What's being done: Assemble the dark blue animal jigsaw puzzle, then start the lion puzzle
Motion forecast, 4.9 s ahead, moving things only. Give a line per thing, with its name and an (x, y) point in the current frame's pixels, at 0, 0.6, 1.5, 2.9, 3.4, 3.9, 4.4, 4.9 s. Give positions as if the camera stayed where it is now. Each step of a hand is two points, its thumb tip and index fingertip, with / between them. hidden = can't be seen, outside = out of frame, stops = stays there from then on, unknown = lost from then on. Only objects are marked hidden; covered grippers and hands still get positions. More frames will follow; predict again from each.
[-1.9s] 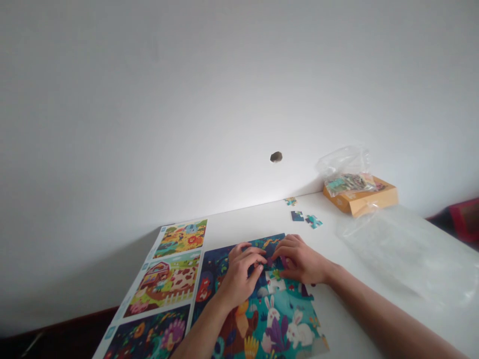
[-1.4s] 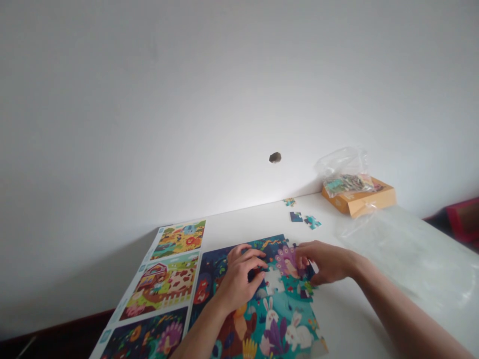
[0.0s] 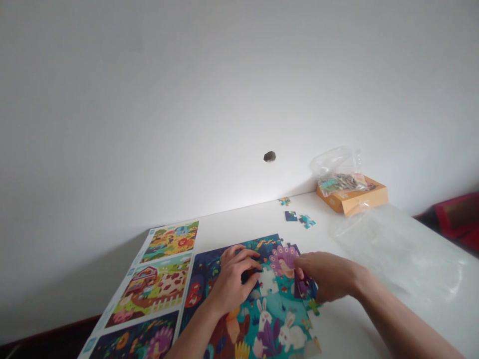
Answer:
right hand: (317, 301)/(302, 281) (316, 299)/(303, 287) (308, 299)/(299, 287) (307, 291)/(302, 285) (309, 278)/(305, 276) (308, 285)/(304, 282) (308, 285)/(305, 280) (312, 290)/(309, 286)

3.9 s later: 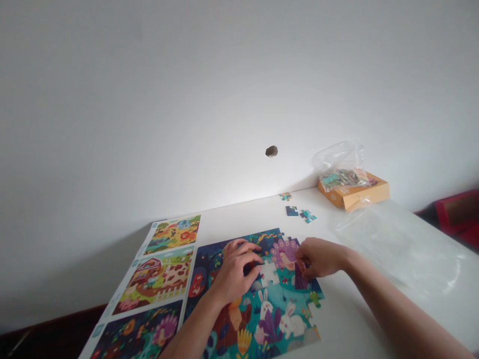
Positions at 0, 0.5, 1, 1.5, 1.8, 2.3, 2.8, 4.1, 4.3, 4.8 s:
turquoise puzzle piece: (308, 215) (308, 215) (308, 215) (306, 215) (306, 220) (306, 221) (264, 251) (264, 254) (262, 254) (264, 265)
left hand: (258, 265)/(262, 265) (257, 266)/(263, 266) (257, 266)/(263, 266) (257, 266)/(263, 266) (256, 266)/(262, 266) (253, 260)/(262, 264) (259, 266)/(260, 242) (257, 265)/(261, 251) (254, 256)/(259, 247) (261, 264)/(263, 260)
right hand: (308, 277)/(305, 274) (309, 277)/(306, 272) (312, 282)/(309, 278) (304, 221)/(306, 211) (306, 223)/(306, 217) (306, 224)/(312, 220) (270, 254)/(269, 251) (269, 246)/(270, 243) (269, 254)/(276, 253) (271, 270)/(272, 267)

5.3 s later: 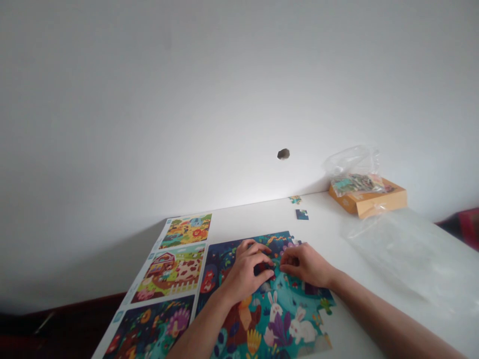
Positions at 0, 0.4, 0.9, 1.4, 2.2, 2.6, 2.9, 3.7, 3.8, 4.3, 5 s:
dark blue corner puzzle piece: (302, 214) (302, 214) (302, 214) (302, 214) (302, 214) (302, 214) (302, 214) (301, 215) (302, 216) (308, 225) (291, 225)
right hand: (282, 267)/(285, 270) (285, 271)/(283, 271) (287, 271)/(283, 268) (286, 271)/(286, 271) (285, 271)/(288, 275) (292, 267)/(283, 264) (294, 265)/(283, 268) (305, 231)/(300, 218) (306, 230)/(302, 220) (310, 229)/(307, 215) (300, 228)/(300, 222)

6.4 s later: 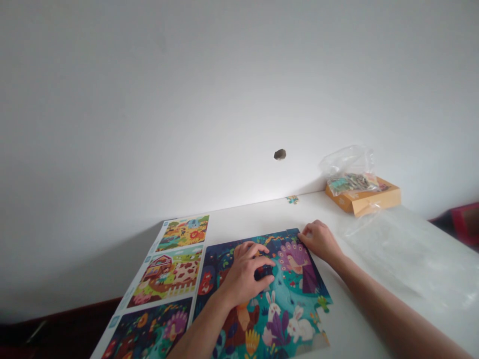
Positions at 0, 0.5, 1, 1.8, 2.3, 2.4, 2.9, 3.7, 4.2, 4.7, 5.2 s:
green and orange puzzle piece: (293, 199) (293, 199) (293, 199) (293, 199) (293, 199) (293, 199) (293, 199) (293, 199) (291, 200) (326, 242) (351, 308)
right hand: (301, 233)/(304, 237) (295, 238)/(291, 232) (306, 232)/(293, 234) (307, 241)/(292, 245) (304, 242)/(291, 246) (302, 243)/(292, 248) (305, 242)/(294, 246) (303, 236)/(294, 241) (296, 213)/(292, 203) (335, 257)/(321, 247) (349, 318)/(341, 298)

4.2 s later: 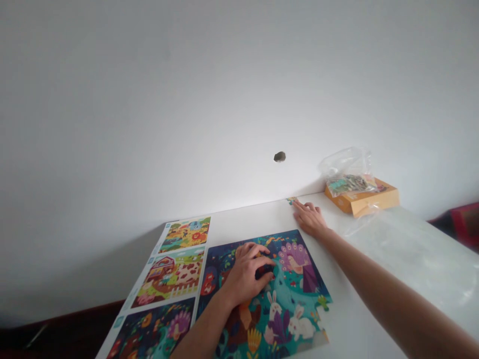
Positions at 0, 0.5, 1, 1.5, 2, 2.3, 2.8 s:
green and orange puzzle piece: (291, 201) (326, 242) (349, 306) (340, 335) (343, 343) (339, 331) (336, 326)
right hand: (296, 215)/(292, 205) (335, 257)/(320, 248) (349, 318)/(341, 298) (336, 340)/(335, 323) (343, 349)/(332, 331) (346, 341)/(327, 327) (340, 341)/(322, 322)

